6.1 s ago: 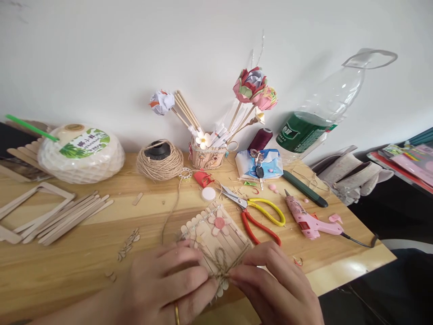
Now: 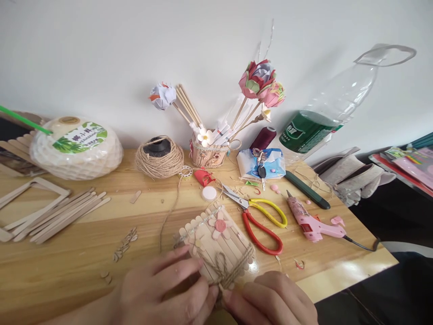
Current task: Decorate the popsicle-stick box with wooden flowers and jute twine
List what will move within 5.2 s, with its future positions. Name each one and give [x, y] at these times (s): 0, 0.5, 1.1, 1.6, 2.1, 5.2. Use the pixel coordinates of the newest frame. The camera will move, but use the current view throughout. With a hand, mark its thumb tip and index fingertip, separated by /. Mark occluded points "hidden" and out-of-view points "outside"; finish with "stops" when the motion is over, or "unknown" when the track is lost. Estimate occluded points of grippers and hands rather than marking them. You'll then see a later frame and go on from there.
small wooden stick piece: hidden hidden [244, 286] [229, 281] [227, 282] [229, 287]
left hand: [206, 288]/[216, 289] [202, 292]/[215, 292] [205, 286]/[207, 293] [208, 289]/[214, 290] [208, 286]/[210, 289] [200, 291]/[208, 292]

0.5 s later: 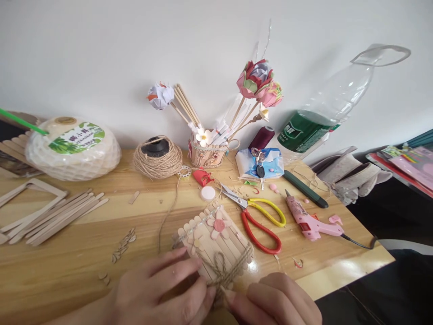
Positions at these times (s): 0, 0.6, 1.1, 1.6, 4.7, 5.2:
small wooden stick piece: hidden [243, 286] [228, 281] [226, 282] [228, 287] [240, 287]

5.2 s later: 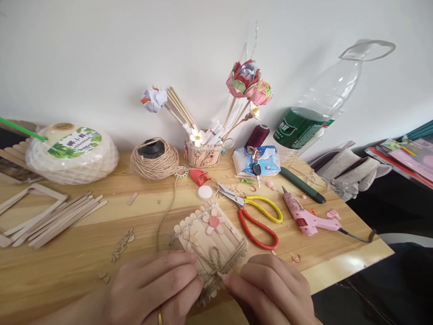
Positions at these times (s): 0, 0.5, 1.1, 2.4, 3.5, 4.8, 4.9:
decorated popsicle-stick box: [208, 245] [210, 244] [218, 255] [197, 264] [198, 260] stops
small wooden stick piece: [232, 280] [243, 279] hidden [289, 288] stops
left hand: [193, 285]/[202, 286] [187, 282]/[197, 280] [190, 278]/[201, 230] [171, 280]/[193, 258] [169, 277]/[194, 248] [175, 279]/[192, 249] [173, 278]/[192, 247]

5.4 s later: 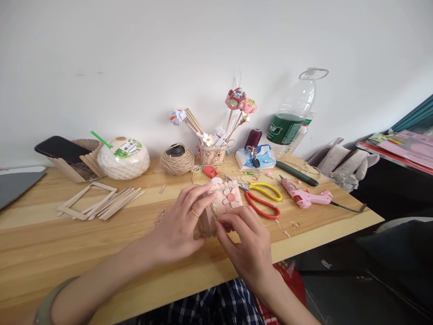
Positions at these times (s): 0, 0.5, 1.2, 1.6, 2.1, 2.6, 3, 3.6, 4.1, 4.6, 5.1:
decorated popsicle-stick box: [219, 207] [221, 209] [225, 216] [228, 215] [212, 221] [208, 239] [208, 239] [210, 221] [221, 183] [207, 213] [207, 216]
length of jute twine: [195, 176] [195, 176] [195, 176] [195, 176] [206, 190] [223, 213] [247, 244] [271, 248] [286, 251] [246, 265] [226, 223]
left hand: [201, 226]/[219, 197] [201, 228]/[218, 197] [201, 231]/[218, 198] [179, 185]/[180, 165] [181, 205]/[183, 211] [239, 200]/[245, 205] [255, 221]/[257, 227] [227, 237]/[218, 226] [234, 175]/[235, 175] [220, 203]/[219, 201] [212, 196]/[213, 207]
right hand: [221, 219]/[217, 225] [246, 218]/[239, 210] [229, 239]/[247, 192] [241, 231]/[248, 196] [231, 256]/[231, 233] [260, 229]/[278, 205] [256, 237]/[252, 213] [303, 229]/[305, 218] [325, 232]/[340, 227] [259, 238]/[258, 239] [225, 231]/[224, 243]

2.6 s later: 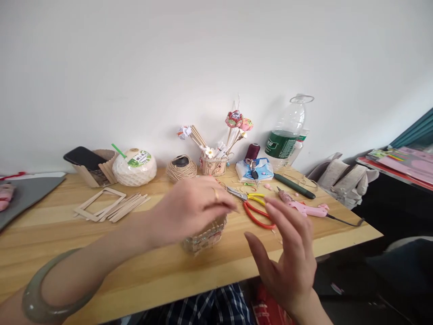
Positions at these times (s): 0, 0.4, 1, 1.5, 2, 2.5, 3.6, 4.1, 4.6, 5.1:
decorated popsicle-stick box: [205, 233] [205, 233] [208, 225] [218, 189] [206, 217] stops
length of jute twine: [216, 225] [235, 235] [258, 244] [269, 244] [237, 259] [222, 225] [214, 227] [203, 253] [212, 254] [207, 251]
left hand: [231, 203]/[236, 207] [243, 219]/[245, 225] [223, 240]/[215, 230] [229, 182]/[230, 183] [217, 208]/[217, 207] [211, 202]/[212, 212] [210, 213]/[215, 211] [205, 217]/[217, 211] [212, 201]/[213, 206] [214, 209]/[214, 206]
right hand: [249, 229]/[259, 206] [245, 235]/[242, 214] [286, 231]/[288, 221] [301, 232]/[312, 227] [250, 239]/[249, 241] [221, 233]/[220, 244] [220, 229]/[218, 241] [220, 226]/[219, 242] [219, 223]/[217, 226] [217, 220]/[217, 227]

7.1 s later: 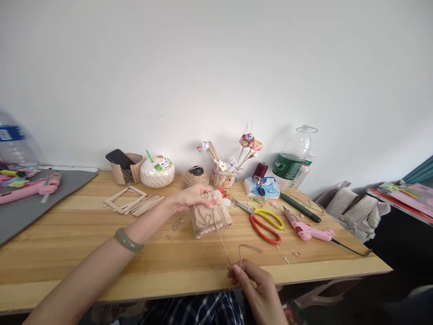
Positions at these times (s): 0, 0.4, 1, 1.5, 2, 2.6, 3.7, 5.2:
decorated popsicle-stick box: [210, 214] [215, 219] [215, 222] [215, 221] [214, 220] [215, 221] [209, 224] [210, 225]
length of jute twine: [227, 256] [237, 248] [248, 219] [250, 210] [317, 238] [245, 210] [224, 212] [212, 228]
left hand: [218, 203]/[218, 203] [219, 217]/[222, 211] [221, 217]/[227, 215] [222, 218]/[227, 213] [220, 197]/[223, 206] [220, 198]/[225, 204] [219, 203]/[223, 207] [204, 211]/[217, 221]
right hand: [233, 265]/[229, 282] [242, 245]/[235, 250] [229, 211]/[225, 208] [246, 213]/[242, 209] [284, 232]/[284, 239] [253, 217]/[249, 215] [233, 214]/[230, 212] [218, 235]/[214, 240]

